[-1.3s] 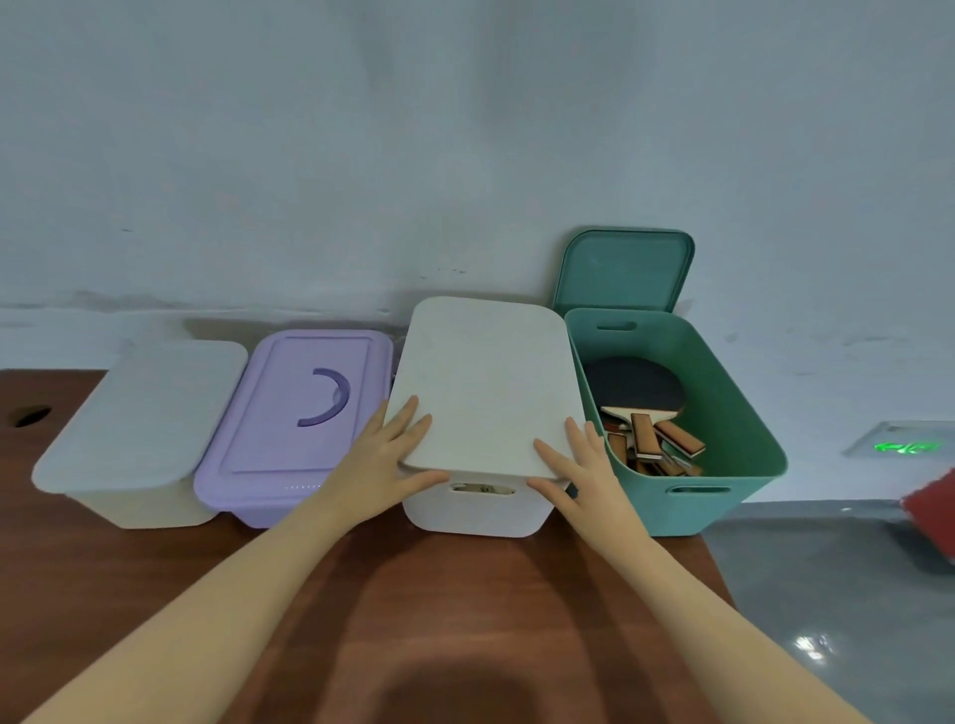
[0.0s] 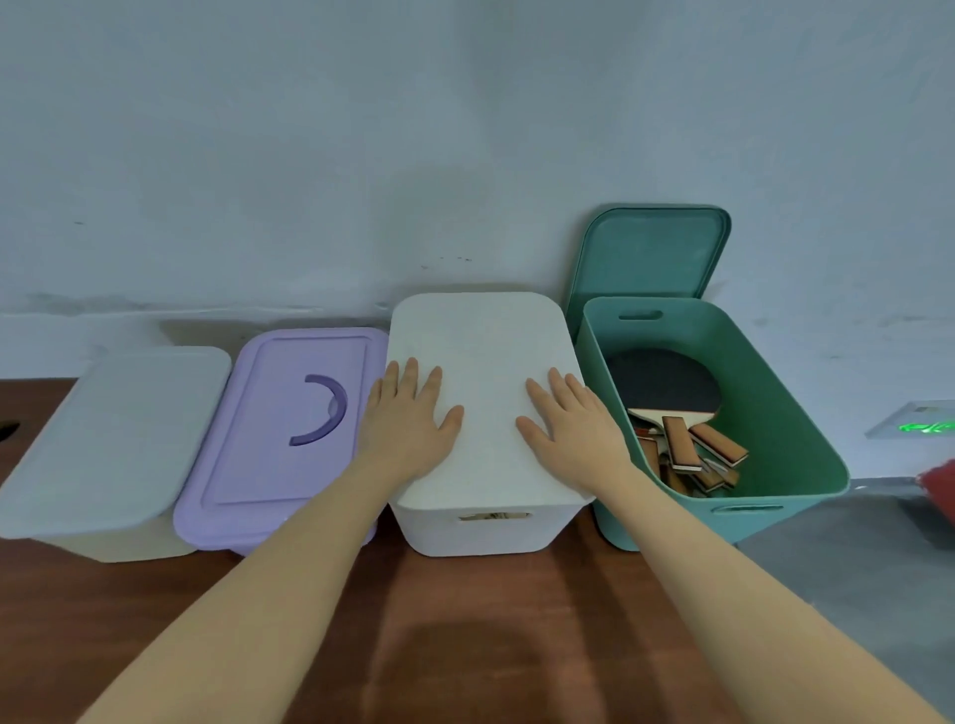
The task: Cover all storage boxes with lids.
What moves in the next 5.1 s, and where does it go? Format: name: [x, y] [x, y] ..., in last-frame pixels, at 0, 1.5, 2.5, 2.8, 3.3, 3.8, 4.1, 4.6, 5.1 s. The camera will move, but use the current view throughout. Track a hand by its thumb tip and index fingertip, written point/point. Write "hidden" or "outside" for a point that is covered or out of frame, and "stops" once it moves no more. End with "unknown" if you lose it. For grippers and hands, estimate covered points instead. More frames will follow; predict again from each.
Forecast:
green box lid: [649, 257] [666, 249] [803, 269] [776, 369] [736, 394] [739, 400] [709, 395] [677, 407] [670, 406]
left hand: [455, 403]/[433, 360] [637, 248]/[615, 193] [740, 271]/[709, 222] [755, 443]/[691, 410] [708, 510]/[675, 484] [731, 490]/[676, 464] [688, 421]/[657, 389] [648, 344]/[620, 315] [639, 339]/[612, 309]
right hand: [521, 414]/[533, 371] [706, 268]/[734, 214] [897, 289]/[905, 234] [848, 435]/[836, 405] [806, 499]/[802, 454] [817, 478]/[799, 470] [765, 417]/[749, 395] [702, 342]/[696, 315] [689, 337]/[686, 310]

